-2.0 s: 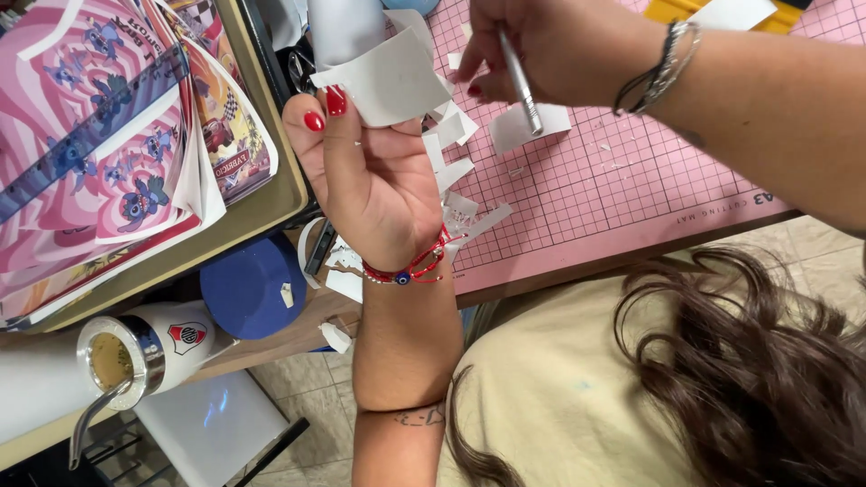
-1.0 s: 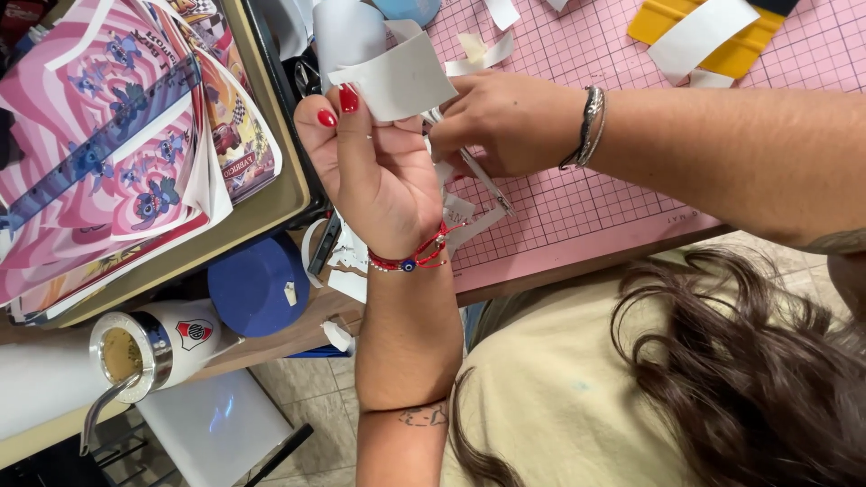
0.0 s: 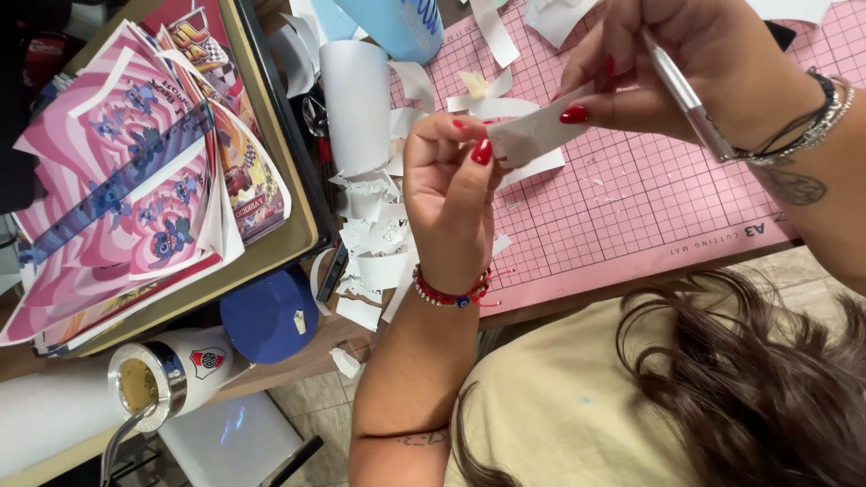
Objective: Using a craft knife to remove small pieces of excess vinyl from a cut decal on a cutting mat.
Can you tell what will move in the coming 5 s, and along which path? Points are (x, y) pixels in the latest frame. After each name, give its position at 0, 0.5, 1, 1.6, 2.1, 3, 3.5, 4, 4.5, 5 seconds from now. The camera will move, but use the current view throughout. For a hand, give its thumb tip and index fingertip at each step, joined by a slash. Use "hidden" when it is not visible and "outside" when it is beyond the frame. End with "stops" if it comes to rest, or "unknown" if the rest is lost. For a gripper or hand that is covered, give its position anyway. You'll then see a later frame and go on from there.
silver craft knife: (683, 92) (637, 107) (640, 128) (647, 124) (650, 116) (650, 122) (657, 110) (653, 107) (633, 109) (633, 104)
white vinyl decal strip: (539, 131) (531, 105) (534, 111) (522, 115) (528, 108) (515, 107) (524, 101) (525, 105) (542, 105) (538, 114)
left hand: (482, 152)/(462, 135) (525, 152)/(490, 141) (545, 170)/(510, 137) (527, 164)/(504, 159) (556, 161)/(518, 156) (536, 150)/(491, 125) (525, 152)/(496, 122) (521, 164)/(498, 121) (541, 156)/(532, 138) (549, 159)/(526, 157)
right hand: (575, 119)/(625, 78) (560, 137)/(613, 87) (561, 144)/(610, 113) (567, 157)/(609, 114) (566, 149)/(616, 107) (566, 139)/(606, 115) (577, 128)/(601, 99) (576, 119)/(605, 93) (552, 144)/(592, 93) (559, 125)/(592, 95)

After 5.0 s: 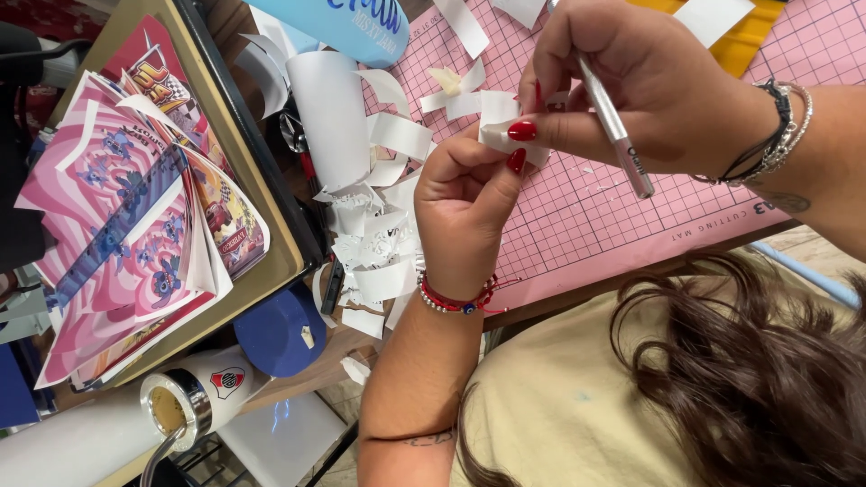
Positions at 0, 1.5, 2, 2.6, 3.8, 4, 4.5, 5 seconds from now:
silver craft knife: (602, 101) (591, 116) (586, 116) (571, 119) (591, 132) (602, 127) (613, 124) (623, 118)
white vinyl decal strip: (502, 122) (506, 131) (506, 130) (510, 131) (510, 160) (518, 171) (528, 184) (532, 188)
left hand: (521, 167)/(497, 166) (501, 164)/(486, 126) (499, 166)/(480, 124) (486, 163)/(476, 122) (493, 162)/(480, 140) (494, 165)/(478, 147) (504, 171)/(487, 156) (507, 173)/(491, 156)
right hand: (524, 132)/(556, 95) (522, 142)/(548, 98) (520, 141)/(544, 104) (516, 170)/(530, 112) (528, 169)/(547, 132) (536, 157)/(548, 129) (541, 158)/(543, 118) (539, 158)/(542, 116)

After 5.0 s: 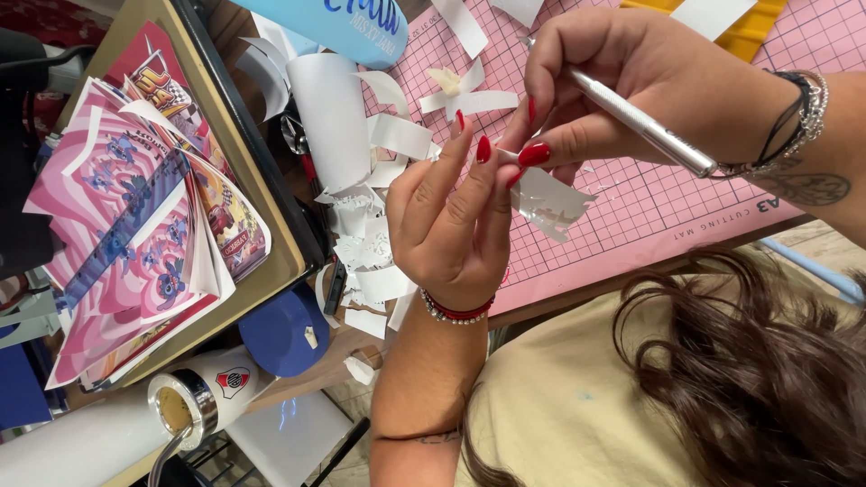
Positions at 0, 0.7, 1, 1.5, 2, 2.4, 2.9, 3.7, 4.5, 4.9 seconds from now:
silver craft knife: (626, 111) (613, 131) (605, 139) (609, 140) (609, 141) (612, 140) (611, 150) (607, 153) (609, 153) (598, 171)
white vinyl decal strip: (534, 183) (494, 147) (497, 146) (500, 151) (495, 153) (499, 154) (494, 154) (491, 151) (495, 152) (499, 146)
left hand: (509, 169)/(493, 151) (493, 160)/(477, 165) (498, 170)/(479, 158) (495, 169)/(480, 161) (495, 170)/(487, 164) (502, 178)/(490, 163) (500, 182)/(487, 166) (498, 181)/(486, 163) (504, 176)/(489, 161) (502, 185)/(494, 166)
right hand: (541, 152)/(545, 110) (532, 155)/(552, 130) (521, 167)/(545, 137) (522, 180)/(546, 138) (524, 181)/(545, 138) (528, 181)/(547, 135) (522, 186)/(550, 151) (519, 183)/(543, 154) (519, 181)/(549, 152) (528, 180)/(545, 173)

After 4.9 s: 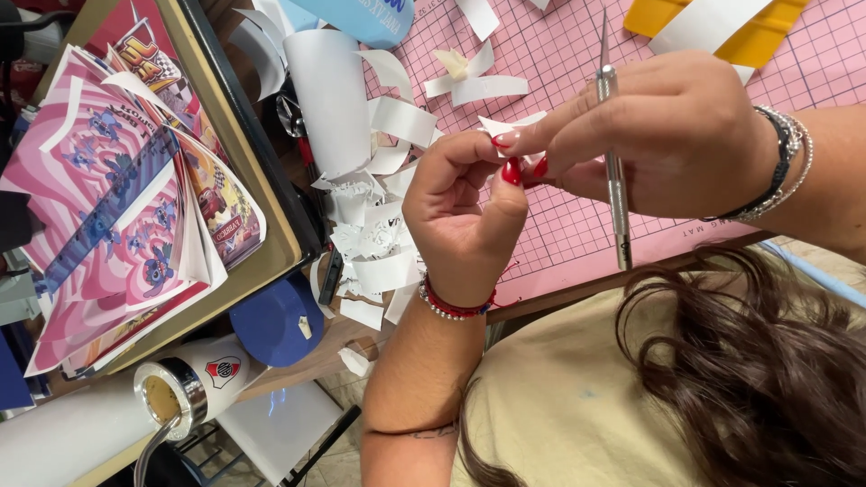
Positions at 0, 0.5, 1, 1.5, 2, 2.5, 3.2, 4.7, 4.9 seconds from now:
silver craft knife: (614, 162) (605, 153) (624, 147) (666, 197) (702, 222) (692, 230) (838, 187) (756, 222) (754, 220)
white vinyl decal strip: (511, 133) (500, 144) (551, 182) (596, 198) (613, 193) (618, 194) (607, 192) stops
left hand: (512, 174)/(505, 154) (499, 170)/(498, 159) (547, 208)/(549, 202) (614, 223)/(605, 217) (616, 210)/(606, 211) (621, 206)/(613, 197) (626, 222)/(606, 208) (611, 231)/(594, 203) (611, 230)/(595, 200)
right hand: (540, 169)/(558, 163) (524, 189)/(539, 155) (574, 183)/(589, 126) (614, 211)/(643, 178) (657, 242)/(690, 206) (670, 249)/(653, 220) (740, 184)/(681, 152) (676, 197)/(713, 209) (682, 193)/(713, 210)

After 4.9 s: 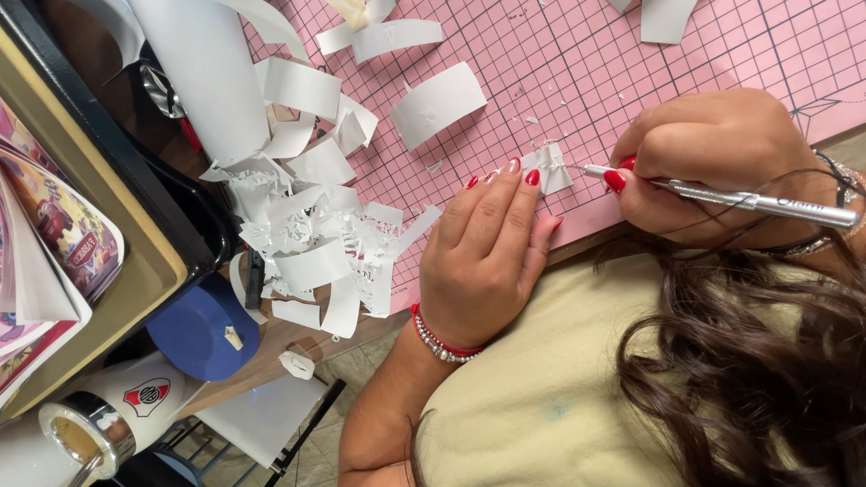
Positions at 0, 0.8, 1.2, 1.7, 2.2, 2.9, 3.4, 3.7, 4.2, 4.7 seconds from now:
silver craft knife: (710, 195) (713, 190) (718, 189) (722, 187) (719, 186) (724, 201) (709, 171) (712, 166) (714, 183) (692, 166)
white vinyl decal strip: (544, 169) (542, 169) (542, 171) (541, 172) (539, 168) (538, 181) (360, 244) hidden hidden hidden
white vinyl decal strip: (438, 104) (438, 104) (438, 104) (438, 104) (438, 104) (438, 104) (438, 104) (438, 104) (498, 146) (496, 146)
left hand: (555, 215)/(534, 181) (559, 216)/(522, 184) (559, 216)/(517, 186) (561, 213)/(510, 193) (559, 211)/(510, 185) (558, 221)/(537, 186) (360, 241)/(343, 241) (367, 209)/(276, 194) (546, 230)/(530, 184) (549, 240)/(500, 183)
right hand: (631, 165)/(666, 184) (629, 163)/(669, 182) (630, 160)/(675, 182) (635, 160)/(678, 184) (625, 166)/(657, 174) (611, 197)/(647, 193) (656, 173)/(672, 184) (651, 167)/(670, 192) (627, 162)/(655, 144) (620, 168)/(628, 194)

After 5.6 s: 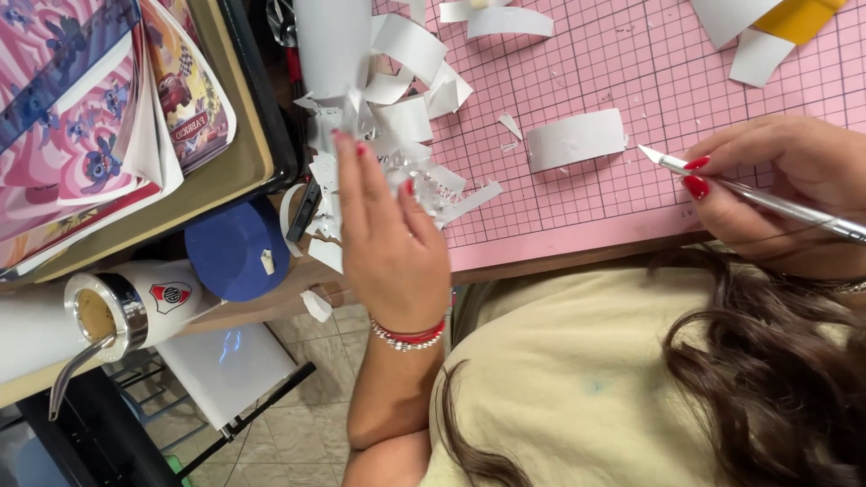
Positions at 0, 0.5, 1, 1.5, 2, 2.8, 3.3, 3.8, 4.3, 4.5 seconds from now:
silver craft knife: (758, 196) (781, 200) (786, 204) (765, 192) (758, 193) (771, 211) (767, 217) (745, 241) (761, 206) (769, 219)
white vinyl decal strip: (357, 108) (474, 35) stops
white vinyl decal strip: (575, 139) (575, 139) (584, 141) (604, 144) (596, 160) (600, 160) (604, 156) stops
left hand: (396, 181)/(364, 146) (460, 139)/(469, 78) (572, 178)/(567, 126) (625, 208)/(617, 170) (623, 215)/(619, 171) (622, 209)/(624, 167) (623, 208)/(627, 164) stops
right hand: (702, 182)/(718, 192) (705, 170)/(709, 169) (693, 175)/(712, 170) (672, 163)/(711, 164) (674, 157)/(708, 164) (666, 179)/(715, 197) (662, 189)/(713, 198) (661, 204)/(696, 210) (679, 165)/(715, 182) (664, 188)/(714, 199)

